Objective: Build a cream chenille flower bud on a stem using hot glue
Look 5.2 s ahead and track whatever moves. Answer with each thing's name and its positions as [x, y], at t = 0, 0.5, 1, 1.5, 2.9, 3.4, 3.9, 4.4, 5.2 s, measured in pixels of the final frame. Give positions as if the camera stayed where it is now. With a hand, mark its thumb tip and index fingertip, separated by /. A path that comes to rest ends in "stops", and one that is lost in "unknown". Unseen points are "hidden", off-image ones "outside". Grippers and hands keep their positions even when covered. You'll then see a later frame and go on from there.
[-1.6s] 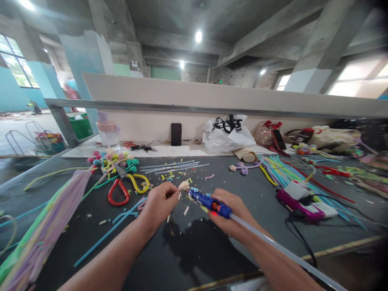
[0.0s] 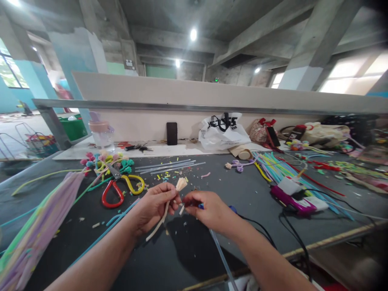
cream chenille flower bud on stem: [181, 185] [183, 190] [186, 196] [187, 197] [187, 199] [188, 201] [191, 198] [190, 168] [198, 180]
left hand: [179, 190]/[176, 193] [181, 195]/[178, 198] [175, 201]/[178, 205] [177, 202]/[179, 207] [180, 203]/[178, 205] [182, 205]/[180, 206] [187, 201]/[185, 207] [190, 175]/[185, 177] [200, 187]/[201, 194]
right hand: [189, 209]/[184, 208] [189, 203]/[188, 209] [194, 200]/[196, 207] [193, 198]/[196, 208] [191, 204]/[188, 193] [190, 205]/[189, 201] [192, 202]/[191, 199] [213, 176]/[211, 182] [198, 186]/[191, 184]

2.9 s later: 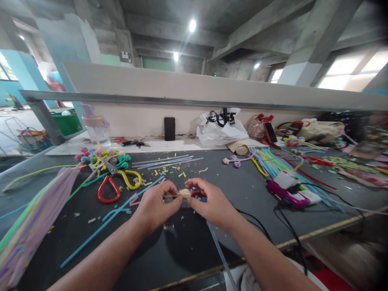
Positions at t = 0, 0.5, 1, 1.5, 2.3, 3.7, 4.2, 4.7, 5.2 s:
cream chenille flower bud on stem: [184, 193] [186, 195] [188, 193] [187, 163] [196, 174] [190, 178] stops
left hand: [178, 197]/[175, 199] [179, 199]/[177, 201] [185, 195]/[182, 201] [187, 169]/[183, 172] [197, 181]/[199, 188] [192, 178]/[192, 180] stops
right hand: [188, 198]/[186, 187] [187, 199]/[186, 195] [189, 196]/[189, 193] [211, 170]/[209, 176] [195, 181]/[188, 179] [201, 177]/[199, 182] [199, 185]/[201, 182] [201, 188]/[195, 189] [201, 184]/[201, 175]

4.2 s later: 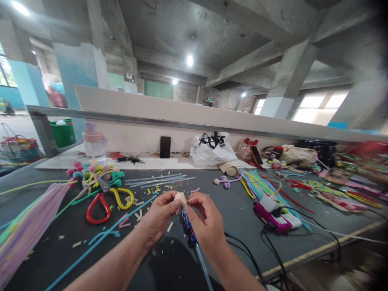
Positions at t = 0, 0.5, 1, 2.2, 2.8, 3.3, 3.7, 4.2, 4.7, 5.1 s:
cream chenille flower bud on stem: [181, 199] [180, 200] [180, 200] [183, 202] [189, 198] [187, 198] [188, 202] stops
left hand: [183, 200]/[183, 202] [182, 201]/[181, 204] [182, 200]/[182, 202] [185, 202]/[181, 202] [190, 210]/[192, 213] [185, 204]/[180, 211] [181, 209]/[180, 219] [186, 209]/[182, 215] [186, 205]/[183, 215] [186, 205]/[181, 216]
right hand: [188, 206]/[190, 204] [191, 209]/[185, 210] [191, 206]/[191, 197] [185, 203]/[182, 204] [192, 199]/[189, 198] [201, 193]/[194, 190] [189, 204]/[189, 194] [190, 203]/[190, 199] stops

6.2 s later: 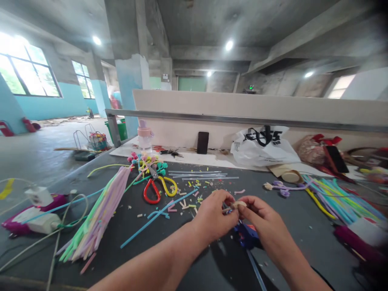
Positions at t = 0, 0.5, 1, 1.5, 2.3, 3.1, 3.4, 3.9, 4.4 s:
left hand: [236, 211]/[234, 206] [234, 211]/[233, 209] [234, 210]/[233, 208] [232, 212]/[235, 207] [234, 213]/[235, 212] [234, 213]/[235, 215] stops
right hand: [237, 203]/[238, 204] [238, 204]/[239, 205] [237, 204]/[239, 206] [246, 207]/[242, 199] [244, 210]/[244, 208] [241, 211]/[244, 210] [241, 211]/[244, 210] [241, 210]/[244, 210] [246, 207]/[247, 204]

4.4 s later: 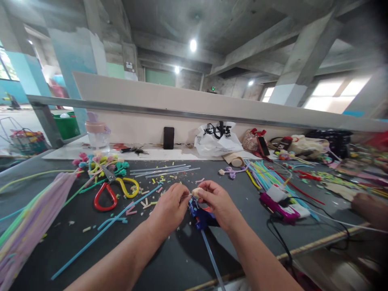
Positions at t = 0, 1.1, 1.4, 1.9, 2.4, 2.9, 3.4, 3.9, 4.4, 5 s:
left hand: [187, 197]/[188, 200] [190, 199]/[192, 197] [190, 199]/[193, 196] [189, 199]/[193, 198] [190, 200]/[193, 202] [194, 196]/[189, 193] [196, 195]/[191, 198] [197, 198]/[191, 202] [198, 198]/[190, 204] [193, 196]/[191, 197]
right hand: [197, 191]/[199, 189] [192, 190]/[193, 193] [192, 191]/[194, 192] [191, 191]/[195, 194] [190, 194]/[195, 194] [206, 184]/[198, 184] [200, 195]/[197, 186] [197, 196]/[200, 195] [195, 198]/[198, 198] [199, 194]/[203, 194]

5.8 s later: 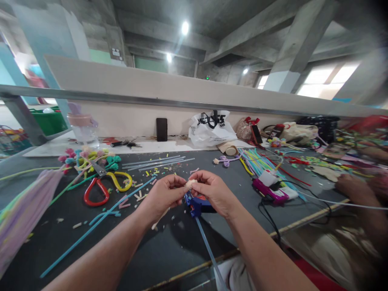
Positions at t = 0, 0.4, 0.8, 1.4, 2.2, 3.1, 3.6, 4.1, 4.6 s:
left hand: [193, 187]/[188, 187] [191, 186]/[184, 188] [188, 187]/[184, 191] [188, 187]/[184, 183] [189, 186]/[185, 186] [184, 191]/[184, 195] [181, 179]/[178, 187] [187, 184]/[187, 185] [188, 187]/[189, 191]

